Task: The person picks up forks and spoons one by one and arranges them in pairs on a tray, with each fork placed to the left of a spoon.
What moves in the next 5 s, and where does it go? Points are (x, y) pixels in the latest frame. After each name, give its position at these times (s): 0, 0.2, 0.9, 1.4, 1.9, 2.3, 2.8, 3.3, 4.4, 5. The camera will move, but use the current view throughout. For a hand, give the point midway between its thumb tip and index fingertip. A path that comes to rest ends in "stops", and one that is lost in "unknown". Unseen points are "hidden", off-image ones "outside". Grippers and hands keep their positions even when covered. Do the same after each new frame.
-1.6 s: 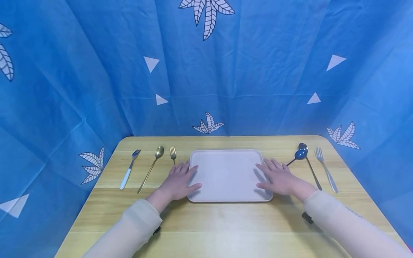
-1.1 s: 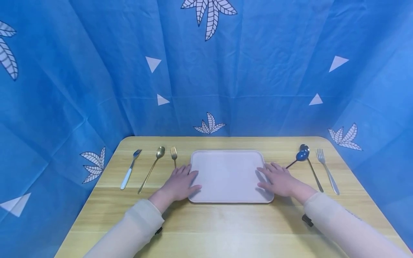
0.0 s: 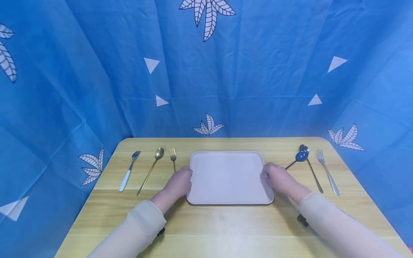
left hand: (186, 180) (186, 178) (186, 181) (187, 180) (185, 173) (178, 170) (171, 167) (161, 163) (141, 159) (136, 165)

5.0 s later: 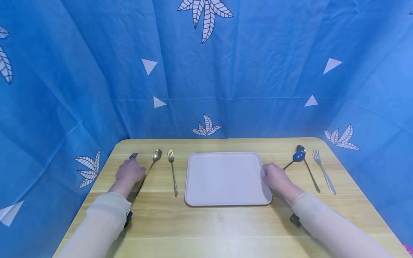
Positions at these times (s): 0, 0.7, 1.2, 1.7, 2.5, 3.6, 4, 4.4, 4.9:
left hand: (134, 166) (131, 167) (127, 167) (126, 168) (124, 168) (126, 172) stops

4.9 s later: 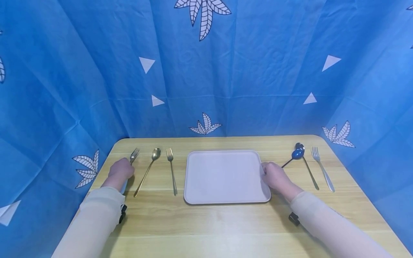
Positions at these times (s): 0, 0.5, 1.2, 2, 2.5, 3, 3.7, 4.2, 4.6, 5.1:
fork with light blue handle: (129, 169) (132, 169) (140, 167) (152, 167) (158, 169) (164, 171) (175, 173) (181, 172) (186, 173) (191, 174)
left hand: (125, 170) (129, 168) (137, 165) (148, 165) (154, 165) (161, 167) (172, 169) (179, 169) (184, 169) (189, 168)

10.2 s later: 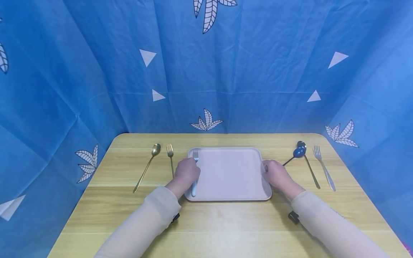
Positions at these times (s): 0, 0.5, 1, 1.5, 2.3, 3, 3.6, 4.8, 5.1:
left hand: (192, 170) (189, 165) (177, 158) (162, 159) (146, 165) (142, 167) (143, 165) (149, 169) (149, 171)

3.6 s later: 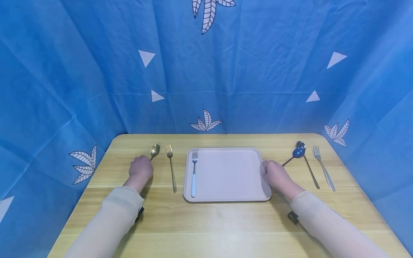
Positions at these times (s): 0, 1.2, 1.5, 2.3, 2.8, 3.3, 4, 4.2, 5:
long gold spoon: (147, 166) (151, 171) (151, 172) (159, 170) (166, 170) (172, 170) (181, 171) (183, 171) (193, 170)
left hand: (142, 166) (148, 170) (148, 172) (157, 171) (164, 170) (170, 170) (180, 169) (182, 169) (191, 169)

